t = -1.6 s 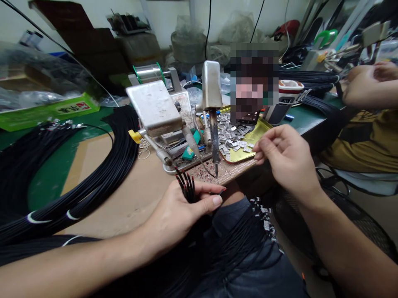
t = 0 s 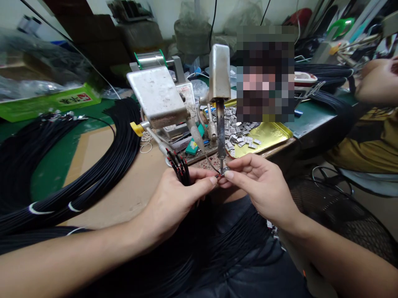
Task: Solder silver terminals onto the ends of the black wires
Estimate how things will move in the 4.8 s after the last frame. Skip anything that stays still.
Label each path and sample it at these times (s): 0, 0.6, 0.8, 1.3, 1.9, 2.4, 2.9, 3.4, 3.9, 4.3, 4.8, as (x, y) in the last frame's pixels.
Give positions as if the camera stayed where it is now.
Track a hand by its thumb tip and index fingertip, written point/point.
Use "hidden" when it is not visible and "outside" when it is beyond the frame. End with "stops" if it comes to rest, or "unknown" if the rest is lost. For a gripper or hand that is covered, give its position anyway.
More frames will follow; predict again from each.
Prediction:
bundle of black wires: (183, 174) (183, 173) (182, 174) (183, 175) (182, 176) (182, 177) (183, 177) (199, 193) (202, 196) (197, 193) (195, 193)
left hand: (221, 179)/(219, 180) (221, 180)/(219, 180) (221, 180)/(218, 180) (223, 180)/(219, 182) (223, 181)/(219, 180) (224, 181)/(220, 183) (224, 183)/(220, 183) (236, 202)/(234, 200) (235, 194)/(238, 208) (234, 202)/(231, 204) (240, 206)/(227, 204)
right hand: (224, 176)/(229, 167) (224, 176)/(229, 168) (225, 178)/(230, 170) (223, 178)/(231, 174) (224, 179)/(231, 175) (225, 180)/(232, 175) (222, 184)/(231, 178) (240, 181)/(240, 185) (229, 195)/(230, 196) (230, 201)/(239, 196) (224, 198)/(234, 195)

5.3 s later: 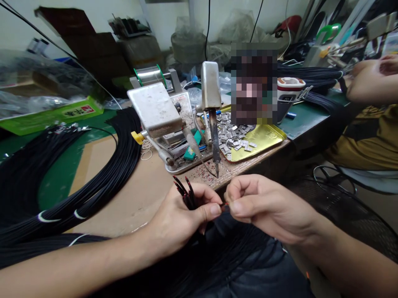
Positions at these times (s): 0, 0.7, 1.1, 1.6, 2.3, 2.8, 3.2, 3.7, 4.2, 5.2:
bundle of black wires: (189, 199) (190, 197) (191, 200) (191, 195) (184, 184) (181, 180) stops
small silver terminal: hidden hidden hidden hidden (244, 152) (220, 176) (219, 175) (219, 175) (219, 176) (219, 180)
left hand: (229, 208)/(220, 212) (229, 203)/(224, 208) (227, 208)/(225, 212) (226, 204)/(223, 204) (220, 187)/(218, 186) (218, 183)/(215, 184) stops
right hand: (232, 211)/(245, 211) (227, 200)/(232, 198) (224, 204)/(235, 209) (258, 140)/(255, 137) (245, 154)/(244, 147) (220, 181)/(224, 172) (220, 179)/(224, 172) (220, 180)/(224, 171) (219, 182)/(224, 173) (218, 184)/(226, 179)

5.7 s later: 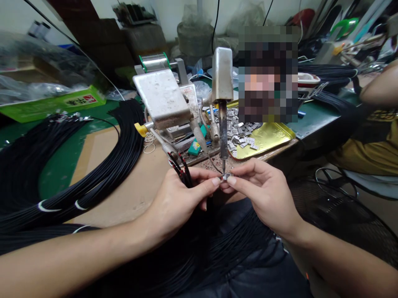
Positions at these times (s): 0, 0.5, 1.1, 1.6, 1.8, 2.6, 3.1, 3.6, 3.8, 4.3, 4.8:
bundle of black wires: (186, 176) (185, 177) (193, 188) (216, 212) (214, 205) (201, 197) (198, 193) (199, 192) (193, 185) (185, 175) (185, 175)
small silver terminal: hidden hidden hidden hidden hidden hidden hidden hidden (262, 136) (228, 171) (226, 172)
left hand: (225, 180)/(222, 182) (225, 180)/(222, 182) (232, 191)/(231, 193) (241, 223)/(242, 223) (249, 214)/(246, 220) (237, 203)/(231, 209) (236, 202)/(230, 200) (235, 202)/(232, 196) (230, 193)/(229, 185) (225, 178)/(226, 179) (226, 178)/(227, 179)
right hand: (227, 180)/(233, 177) (226, 181)/(231, 177) (231, 185)/(236, 179) (228, 207)/(224, 206) (235, 189)/(231, 196) (236, 197)/(242, 198) (256, 146)/(256, 145) (258, 145)/(252, 137) (265, 139)/(256, 138) (229, 173)/(231, 165) (226, 177)/(231, 168)

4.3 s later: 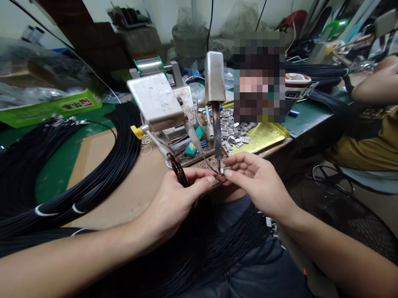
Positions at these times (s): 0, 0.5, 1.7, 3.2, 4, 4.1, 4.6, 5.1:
bundle of black wires: (181, 176) (181, 176) (181, 176) (181, 178) (181, 180) (181, 180) (199, 194) (211, 206)
left hand: (220, 178)/(221, 179) (221, 178)/(222, 179) (219, 177)/(222, 180) (221, 181)/(218, 182) (223, 181)/(218, 182) (223, 182)/(218, 183) (233, 203)/(233, 200) (243, 221)/(240, 225)
right hand: (223, 172)/(226, 165) (221, 177)/(226, 168) (220, 176)/(224, 169) (219, 181)/(225, 174) (222, 180)/(226, 177) (221, 181)/(225, 177) (246, 189)/(248, 195) (222, 201)/(222, 205)

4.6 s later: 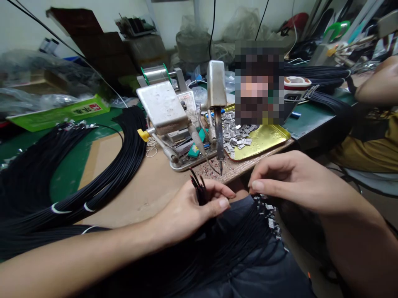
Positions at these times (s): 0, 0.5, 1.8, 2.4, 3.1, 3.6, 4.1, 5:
bundle of black wires: (201, 194) (213, 205) (200, 197) (200, 193) (200, 195) (190, 184) (187, 181) (186, 181)
left hand: (235, 202)/(234, 200) (244, 220)/(241, 224) (231, 202)/(230, 209) (234, 210)/(227, 210) (236, 212)/(233, 195) (221, 183)/(222, 181) stops
right hand: (246, 188)/(249, 194) (224, 200)/(224, 204) (231, 195)/(235, 195) (230, 172)/(236, 173) (245, 138)/(241, 140) (228, 176)/(228, 166) (223, 175)/(229, 170) (223, 176)/(228, 170)

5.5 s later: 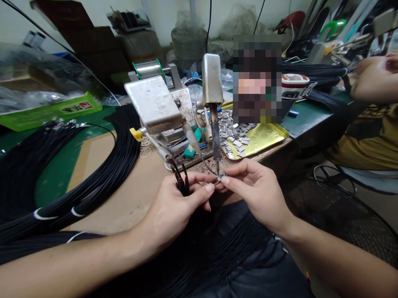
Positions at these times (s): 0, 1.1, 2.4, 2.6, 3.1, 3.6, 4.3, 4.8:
bundle of black wires: (183, 185) (182, 186) (192, 194) (192, 194) (195, 197) (195, 197) (180, 179) (179, 180)
left hand: (219, 186)/(219, 182) (219, 186)/(218, 182) (231, 193)/(227, 205) (232, 200)/(225, 205) (235, 205)/(230, 205) (235, 204)/(230, 205) (219, 180)/(219, 182) (219, 181)/(217, 183)
right hand: (221, 180)/(227, 176) (222, 181)/(227, 177) (229, 189)/(231, 192) (221, 200)/(228, 198) (249, 141)/(246, 137) (248, 145)/(246, 142) (223, 173)/(226, 169) (221, 178)/(222, 169)

